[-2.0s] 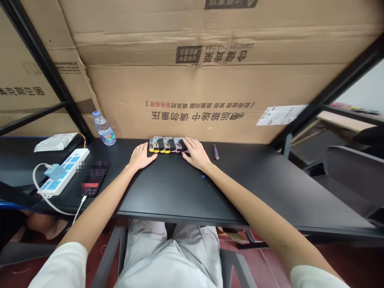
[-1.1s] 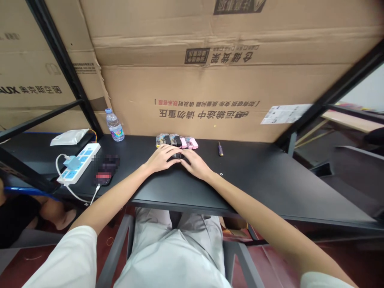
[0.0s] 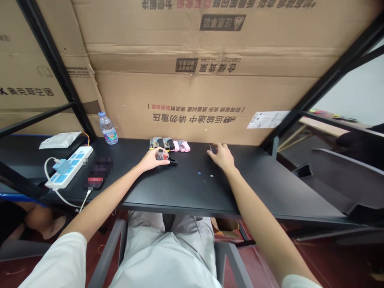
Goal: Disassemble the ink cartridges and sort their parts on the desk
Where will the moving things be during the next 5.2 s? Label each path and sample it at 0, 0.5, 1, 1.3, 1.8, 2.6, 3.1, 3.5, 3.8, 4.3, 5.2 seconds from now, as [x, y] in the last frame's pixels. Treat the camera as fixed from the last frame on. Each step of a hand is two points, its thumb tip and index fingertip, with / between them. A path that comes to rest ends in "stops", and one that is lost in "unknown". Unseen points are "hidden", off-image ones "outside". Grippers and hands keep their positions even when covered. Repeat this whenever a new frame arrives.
purple-handled screwdriver: [211, 148] [207, 144] [186, 148] [186, 150] [184, 151] [183, 150] [178, 146] [179, 147] stops
left hand: [170, 162]/[167, 155] [170, 165]/[168, 156] [173, 166]/[172, 158] [173, 167]/[170, 160] [172, 167]/[171, 161] [173, 169]/[172, 160] [172, 166]/[171, 158] stops
right hand: [208, 150]/[212, 145] [204, 145]/[200, 144] [181, 151]/[181, 144] [187, 145]/[184, 148] [185, 147]/[183, 150] [179, 149]/[181, 151] [173, 144]/[178, 151] [176, 144]/[179, 149] [179, 144]/[178, 150] [178, 147]/[177, 151] [181, 145]/[181, 149]

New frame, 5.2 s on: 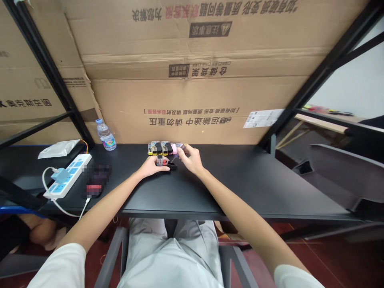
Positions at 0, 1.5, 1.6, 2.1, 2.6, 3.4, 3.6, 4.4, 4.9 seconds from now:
purple-handled screwdriver: [178, 153] [174, 159] [174, 158] [174, 153] [175, 152] [181, 152] [175, 151] [171, 159] [175, 158]
clear ink cartridge with red detail: [162, 162] [151, 151] [149, 151] [148, 150] [151, 151] [154, 151] [157, 154] [159, 153] [160, 156]
black cartridge cap: [172, 166] [162, 155] [160, 154] [159, 152] [162, 157] [165, 155] [168, 158] [166, 161] [168, 163]
left hand: [170, 169]/[168, 162] [159, 150]/[156, 148] [158, 149]/[155, 146] [155, 148]/[152, 145] [159, 150]/[156, 149] [162, 158]/[159, 151] [164, 160]/[163, 154] [163, 157]/[162, 157] [164, 159]/[164, 158]
right hand: [177, 148]/[179, 153] [171, 156]/[173, 161] [170, 156]/[173, 161] [172, 153]/[171, 156] [174, 152]/[172, 153] [176, 150]/[178, 155] [173, 155]/[170, 154] [167, 162]/[169, 162] [169, 158]/[173, 163]

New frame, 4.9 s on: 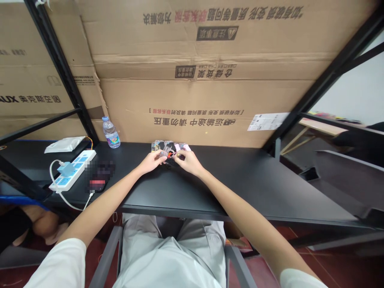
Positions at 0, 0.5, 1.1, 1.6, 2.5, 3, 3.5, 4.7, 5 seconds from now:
purple-handled screwdriver: [179, 157] [182, 154] [207, 145] [175, 153] [177, 157] [182, 157] [176, 166] [186, 154] [183, 154]
clear ink cartridge with red detail: [164, 154] [162, 148] [140, 147] [137, 146] [131, 147] stops
black cartridge cap: [172, 161] [175, 157] [203, 148] stops
clear ink cartridge with red detail: hidden hidden [170, 145] [170, 145] [169, 144] [160, 146] [153, 145] [160, 160] [160, 160]
black cartridge cap: hidden hidden [172, 149] [172, 149] [174, 147] [173, 148] [150, 141] [171, 168] [171, 169]
left hand: [168, 157]/[168, 156] [165, 151]/[164, 152] [144, 147]/[138, 143] [149, 154]/[149, 153] [158, 155]/[158, 145] [160, 147]/[160, 143] [153, 142]/[152, 142] [167, 170]/[164, 162] [167, 171]/[165, 165]
right hand: [173, 156]/[176, 162] [176, 153]/[178, 158] [203, 143]/[203, 147] [173, 159]/[172, 158] [176, 157]/[172, 154] [176, 155]/[172, 155] [171, 166]/[166, 164] [189, 143]/[180, 151] [181, 146]/[178, 155]

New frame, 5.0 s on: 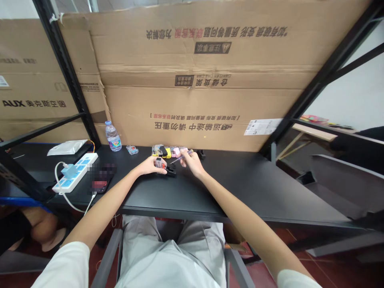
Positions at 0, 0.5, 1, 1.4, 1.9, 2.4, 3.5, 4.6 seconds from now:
right hand: [180, 149]/[178, 158] [175, 159]/[173, 158] [174, 158]/[173, 160] [174, 164]/[172, 162] [175, 160]/[173, 159] [177, 164]/[174, 162] [170, 155]/[178, 165] [172, 155]/[175, 161]

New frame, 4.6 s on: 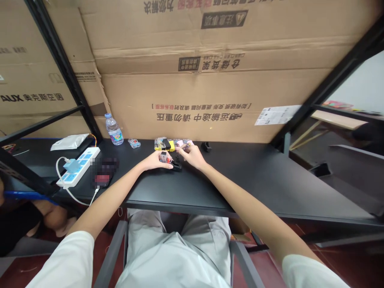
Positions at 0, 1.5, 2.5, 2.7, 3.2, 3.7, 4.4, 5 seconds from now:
purple-handled screwdriver: [185, 147] [185, 150] [180, 151] [180, 152] [182, 152] [183, 151] [180, 156] [190, 144]
clear ink cartridge with red detail: [166, 158] [163, 156] [164, 156] [165, 157] [165, 157] [165, 157] [151, 143] [154, 141]
black cartridge cap: [176, 166] [173, 161] [174, 162] [175, 163] [175, 163] [175, 163] [162, 143] [165, 144]
left hand: [173, 167]/[169, 162] [171, 165]/[171, 156] [171, 166]/[171, 158] [172, 167]/[172, 159] [172, 168]/[173, 158] [172, 168]/[172, 158] [162, 144]/[154, 140] [162, 144]/[159, 140]
right hand: [176, 148]/[179, 154] [177, 146]/[177, 152] [172, 151]/[172, 157] [171, 149]/[172, 157] [173, 147]/[175, 158] [175, 147]/[176, 156] [171, 154]/[174, 162] [186, 139]/[182, 148]

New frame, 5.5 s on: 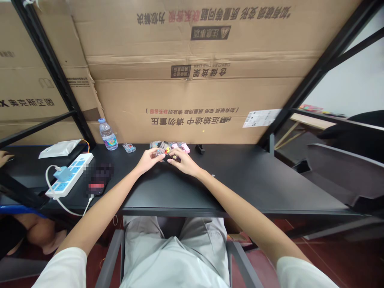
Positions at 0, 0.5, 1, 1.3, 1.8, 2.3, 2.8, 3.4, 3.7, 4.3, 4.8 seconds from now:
purple-handled screwdriver: [175, 158] [174, 159] [178, 154] [181, 155] [187, 150] [204, 147] [202, 144] [202, 147] [200, 147] [186, 153] [174, 159]
clear ink cartridge with red detail: [161, 150] [160, 149] [161, 147] [165, 149] [157, 141] [142, 149] [144, 150] [134, 147] stops
black cartridge cap: [169, 158] [169, 159] [170, 156] [174, 158] [182, 152] [200, 151] [198, 149] [198, 150] [196, 151] [200, 150] [200, 150]
left hand: [166, 155]/[165, 152] [164, 153]/[164, 155] [165, 151]/[164, 154] [167, 152]/[167, 155] [158, 144]/[158, 146] [145, 149]/[143, 146] [151, 152]/[147, 154] [145, 155]/[140, 147] [144, 153]/[141, 144] [154, 157]/[153, 152] [161, 154]/[165, 148]
right hand: [168, 160]/[168, 158] [168, 162]/[167, 160] [170, 155]/[170, 157] [172, 155]/[177, 161] [179, 151]/[182, 156] [201, 146]/[203, 150] [198, 144]/[199, 150] [197, 145]/[199, 151] [195, 146]/[198, 152] [164, 153]/[163, 150] [171, 155]/[168, 150]

